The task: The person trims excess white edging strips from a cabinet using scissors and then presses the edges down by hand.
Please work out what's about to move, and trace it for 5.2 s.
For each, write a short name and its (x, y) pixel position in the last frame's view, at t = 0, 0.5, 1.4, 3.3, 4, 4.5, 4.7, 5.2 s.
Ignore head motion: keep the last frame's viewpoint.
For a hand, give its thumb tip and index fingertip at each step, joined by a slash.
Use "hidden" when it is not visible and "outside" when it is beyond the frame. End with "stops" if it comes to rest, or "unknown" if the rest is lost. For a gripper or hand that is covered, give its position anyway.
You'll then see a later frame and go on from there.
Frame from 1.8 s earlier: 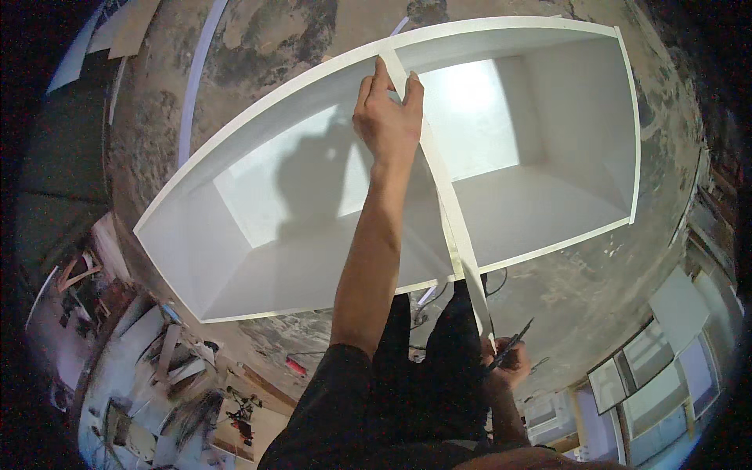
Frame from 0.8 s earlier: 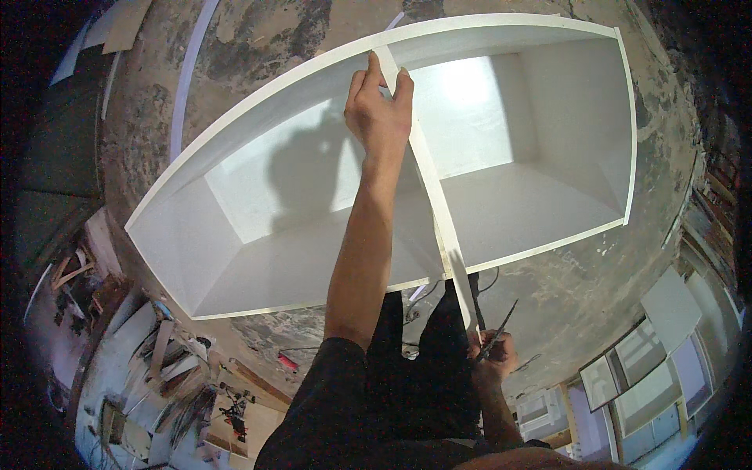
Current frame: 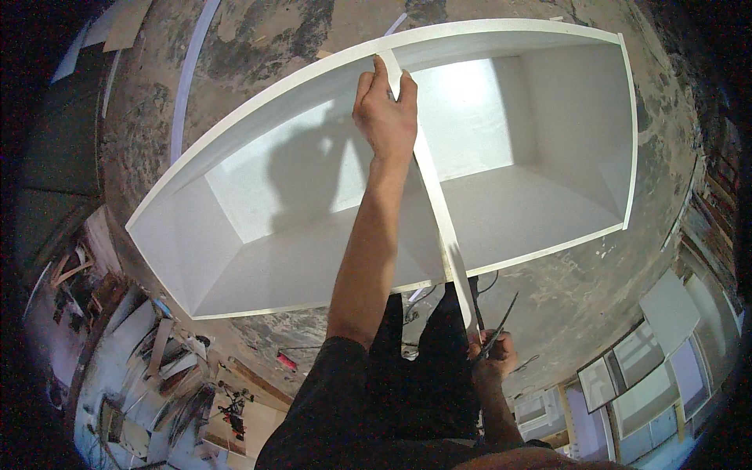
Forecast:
black-handled scissors: (497, 331) (494, 327) (505, 324) (491, 314) (498, 320) (492, 308) (487, 302) (474, 286)
left hand: (410, 76)/(382, 57) (407, 75)/(380, 58) (404, 69)/(382, 59) (404, 61)/(382, 62) (397, 65)/(380, 65) (399, 82)/(381, 84) (393, 85)/(377, 80) (399, 147)/(426, 144)
right hand: (474, 342)/(484, 341) (471, 338)/(484, 336) (480, 333)/(491, 335) (472, 326)/(481, 328) (475, 333)/(486, 339) (471, 320)/(484, 327) (469, 316)/(482, 323) (460, 306)/(472, 311)

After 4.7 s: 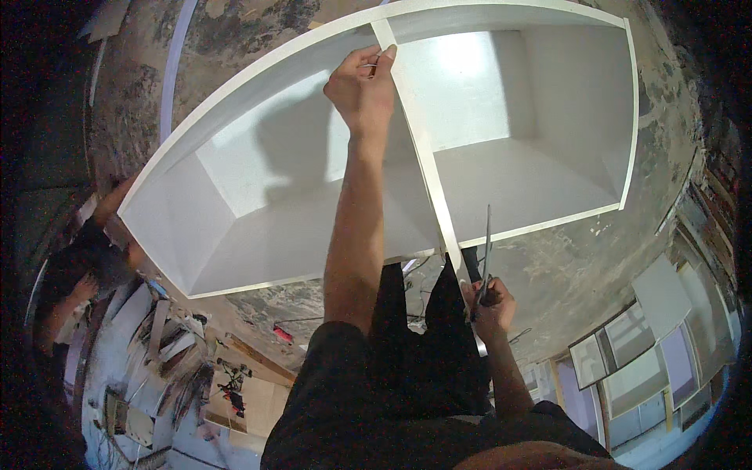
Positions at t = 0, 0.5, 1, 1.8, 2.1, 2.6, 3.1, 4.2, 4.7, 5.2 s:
black-handled scissors: (484, 273) (471, 256) (465, 254) (480, 271) (500, 304) (507, 363) (618, 428) hidden hidden hidden
white edging strip: (431, 174) (431, 181) (428, 176) (436, 187) (442, 189) (472, 260) outside hidden hidden hidden
left hand: (394, 55)/(378, 50) (398, 116)/(425, 114) (403, 132)/(431, 113) (411, 61)/(378, 39) (411, 70)/(378, 46) (412, 9)/outside unknown
right hand: (466, 286)/(479, 294) (457, 276)/(468, 282) (453, 273)/(464, 280) (462, 286)/(473, 290) (476, 314)/(490, 316) (496, 365)/(508, 367) (567, 448)/(616, 416) unknown

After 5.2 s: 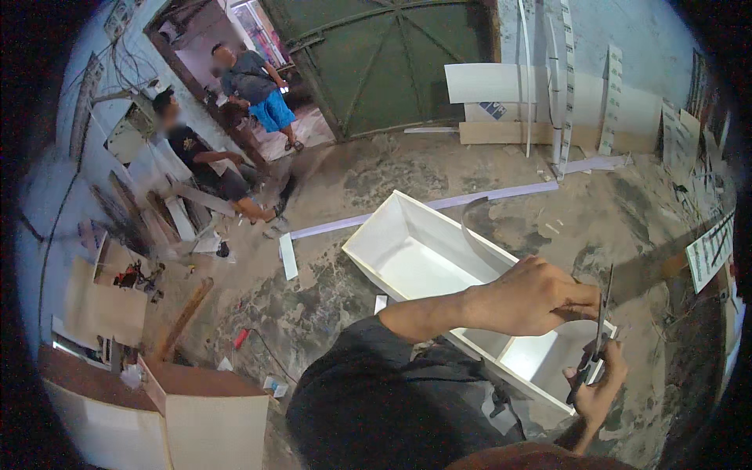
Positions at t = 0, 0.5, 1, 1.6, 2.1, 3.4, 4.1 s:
black-handled scissors: (597, 341) (593, 357) (573, 371) (564, 421) (565, 435) (587, 464) (584, 467)
white edging strip: (468, 233) (446, 236) (562, 280) (609, 357) hidden (649, 416) (645, 427)
left hand: (582, 324)/(591, 309) (576, 338)/(584, 327) (574, 337)/(585, 332) (589, 400)/(590, 389) (598, 412)/(602, 406) (626, 449)/(626, 444) (621, 452)/(624, 451)
right hand: (563, 372)/(599, 337) (557, 384)/(594, 350) (554, 403)/(584, 383) (538, 446)/(566, 441) (537, 451)/(560, 457) outside outside

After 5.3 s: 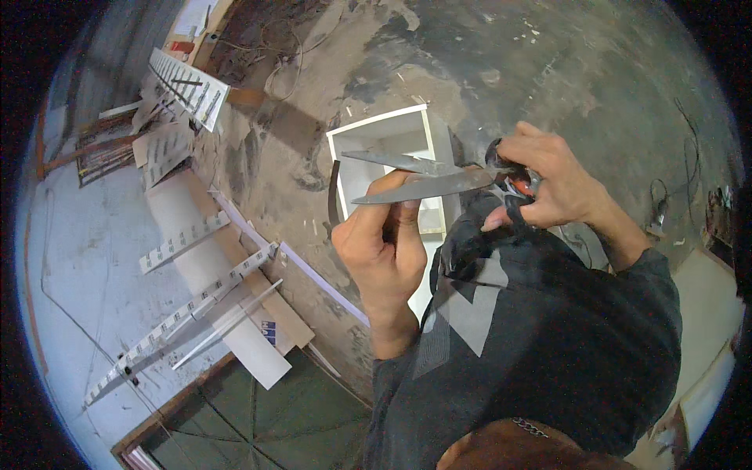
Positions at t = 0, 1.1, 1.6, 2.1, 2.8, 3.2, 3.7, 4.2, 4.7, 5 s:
black-handled scissors: (472, 177) (552, 121) (487, 93) (464, 199) (473, 198) (465, 204) (468, 202) (459, 206) stops
white edging strip: (333, 197) (447, 140) (359, 240) (409, 233) (405, 227) (403, 227) (405, 228) (401, 231) stops
left hand: (411, 188)/(406, 176) (441, 147)/(443, 135) (302, 206)/(301, 183) (366, 235)/(364, 235) (364, 227)/(359, 236) stops
right hand: (494, 229)/(516, 174) (536, 154)/(549, 127) (473, 113)/(476, 115) (472, 220)/(472, 208) (478, 218)/(477, 210) (469, 224)/(469, 213) (476, 225)/(471, 216) (465, 229)/(463, 221) (459, 228)/(461, 221) (465, 226)/(463, 219)

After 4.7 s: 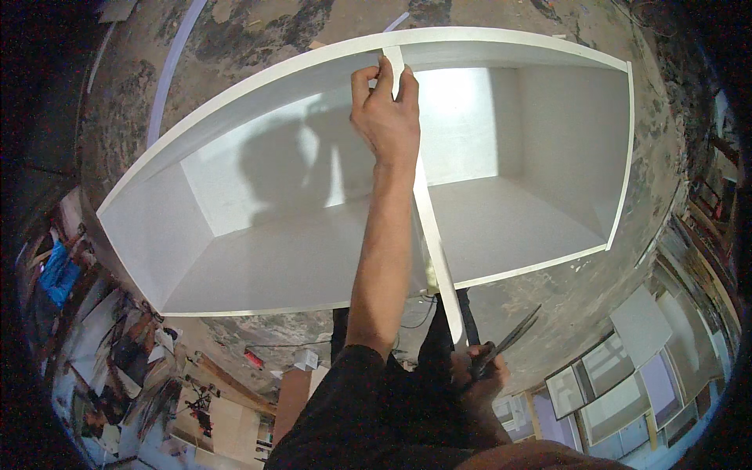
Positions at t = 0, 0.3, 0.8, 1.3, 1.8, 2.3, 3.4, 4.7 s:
black-handled scissors: (497, 348) (501, 349) (483, 332) (454, 313) (446, 299) (446, 295) (445, 288) (491, 312)
white edging strip: (427, 211) (428, 211) (423, 212) (420, 214) (415, 216) (414, 205) (413, 199) (419, 232)
left hand: (411, 74)/(387, 60) (407, 70)/(385, 57) (410, 69)/(387, 58) (401, 63)/(382, 54) (401, 63)/(383, 60) (401, 63)/(376, 53) (382, 38)/(374, 55) (383, 246)/(371, 242)
right hand: (462, 356)/(470, 353) (461, 356)/(473, 355) (454, 349)/(464, 348) (433, 323)/(439, 322) (427, 309)/(434, 309) (429, 304)/(434, 305) (432, 304)/(439, 306) (474, 333)/(487, 324)

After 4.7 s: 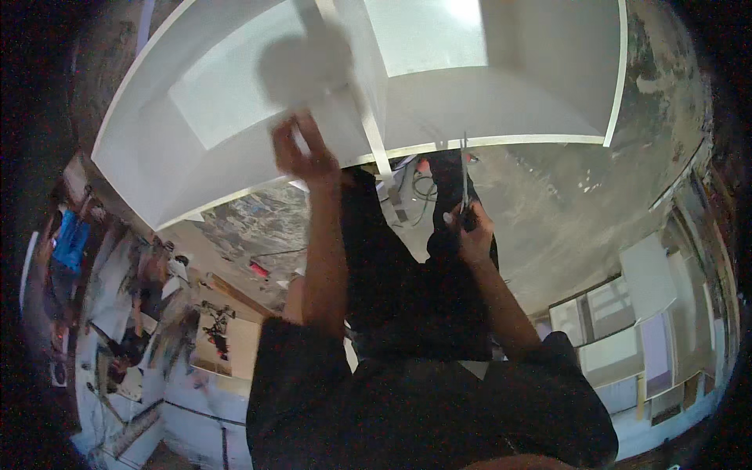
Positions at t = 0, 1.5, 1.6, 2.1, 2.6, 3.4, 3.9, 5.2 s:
black-handled scissors: (465, 197) (504, 156) (503, 153) (488, 144) (479, 145) (455, 140) (452, 136) (436, 86)
white edging strip: (357, 94) (394, 90) (392, 92) (391, 102) (386, 101) (389, 98) (389, 94) (374, 77)
left hand: (315, 108)/(308, 109) (394, 152)/(403, 153) (392, 151)/(403, 153) (391, 156)/(401, 154) (386, 159)/(395, 153) (390, 157)/(400, 157) (392, 157)/(399, 154) (404, 168)/(383, 169)
right hand: (445, 219)/(461, 211) (523, 193)/(518, 170) (519, 186)/(522, 167) (502, 178)/(508, 161) (490, 182)/(507, 164) (477, 173)/(482, 156) (483, 168)/(467, 150) (436, 124)/(436, 109)

